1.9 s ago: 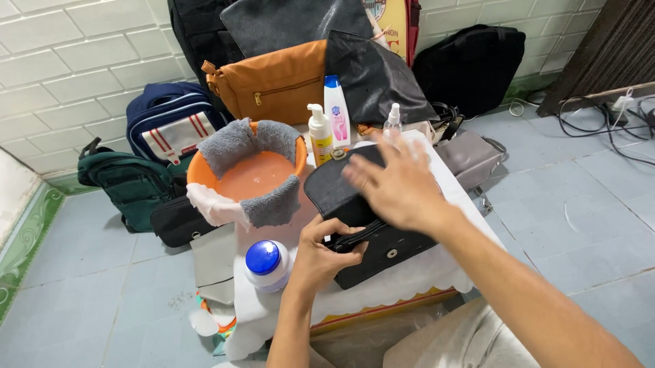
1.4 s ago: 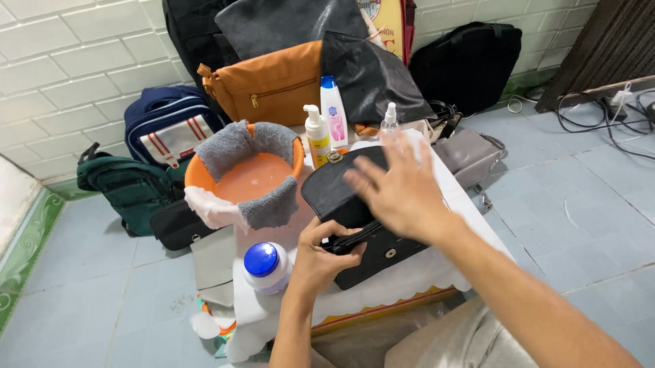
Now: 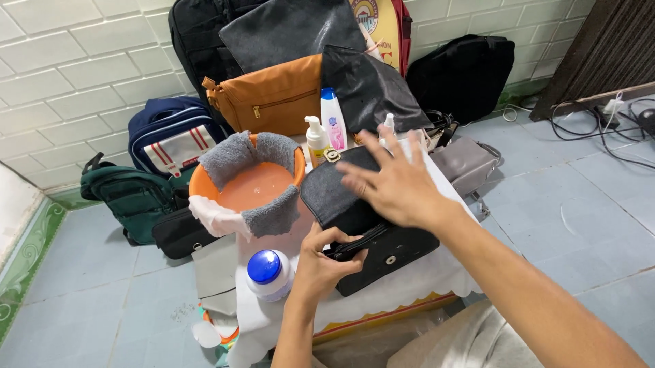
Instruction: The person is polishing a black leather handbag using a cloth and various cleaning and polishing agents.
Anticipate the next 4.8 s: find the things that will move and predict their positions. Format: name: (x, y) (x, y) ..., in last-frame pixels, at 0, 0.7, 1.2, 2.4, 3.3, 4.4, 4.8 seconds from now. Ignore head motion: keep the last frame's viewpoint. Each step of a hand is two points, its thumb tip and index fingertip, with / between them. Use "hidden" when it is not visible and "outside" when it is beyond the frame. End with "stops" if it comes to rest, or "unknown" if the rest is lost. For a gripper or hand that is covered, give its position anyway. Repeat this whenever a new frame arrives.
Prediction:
right hand: (348, 182)/(342, 166) (330, 229)/(316, 210) (322, 210)/(318, 194) (364, 166)/(360, 148) (319, 186)/(316, 164) (408, 211)/(399, 217) (387, 244)/(373, 233)

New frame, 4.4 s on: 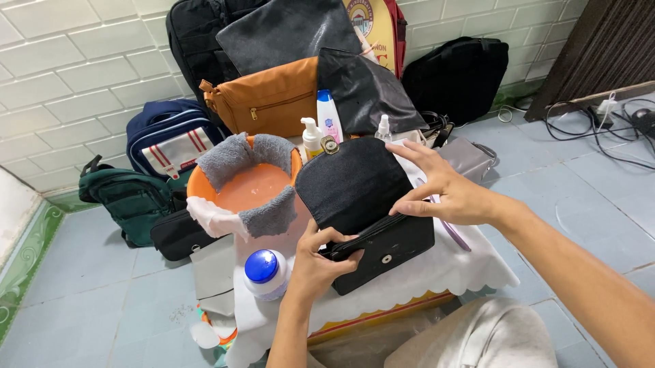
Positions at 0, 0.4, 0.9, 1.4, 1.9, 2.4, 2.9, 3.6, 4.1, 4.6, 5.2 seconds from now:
left hand: (358, 261)/(353, 244) (362, 257)/(354, 238) (362, 251)/(336, 223) (361, 258)/(317, 196) (366, 259)/(321, 196) (363, 257)/(355, 215) (367, 256)/(367, 235) (363, 257)/(365, 235) (364, 257)/(362, 241) (363, 255)/(359, 242) (358, 259)/(340, 216)
right hand: (403, 209)/(394, 215) (382, 241)/(369, 231) (377, 248)/(370, 232) (353, 260)/(338, 243) (358, 255)/(338, 235) (409, 206)/(388, 203) (413, 182)/(389, 180) (401, 207)/(395, 214) (422, 209)/(407, 212) (386, 233)/(378, 227) (347, 257)/(341, 243)

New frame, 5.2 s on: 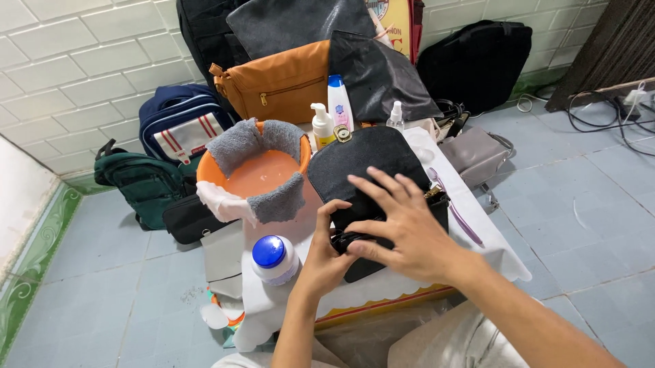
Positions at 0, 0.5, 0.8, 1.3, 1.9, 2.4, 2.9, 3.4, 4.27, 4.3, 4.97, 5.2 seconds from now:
left hand: (363, 250)/(346, 206) (370, 245)/(349, 207) (370, 248)/(349, 206) (370, 247)/(349, 208) (370, 248)/(349, 209) (366, 248)/(346, 209) (369, 252)/(352, 214) (369, 252)/(341, 199) (370, 253)/(340, 194) (370, 253)/(340, 194) (354, 230)/(341, 196) (351, 225)/(341, 196)
right hand: (353, 248)/(347, 233) (425, 195)/(421, 188) (449, 163)/(423, 158) (425, 155)/(402, 134) (439, 147)/(407, 135) (424, 157)/(403, 182) (403, 229)/(380, 210) (370, 252)/(340, 222) (371, 218)/(352, 192) (373, 212)/(355, 185) (396, 235)/(383, 213) (390, 246)/(389, 209)

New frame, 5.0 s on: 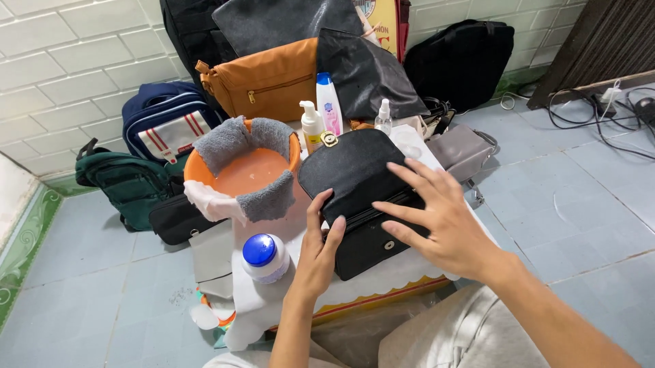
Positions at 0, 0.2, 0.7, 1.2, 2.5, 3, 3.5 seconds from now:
right hand: (387, 229)/(374, 208) (381, 241)/(379, 204) (388, 232)/(394, 196) (400, 208)/(406, 203) (389, 243)/(375, 210) (383, 309)/(373, 303) (384, 313)/(372, 311)

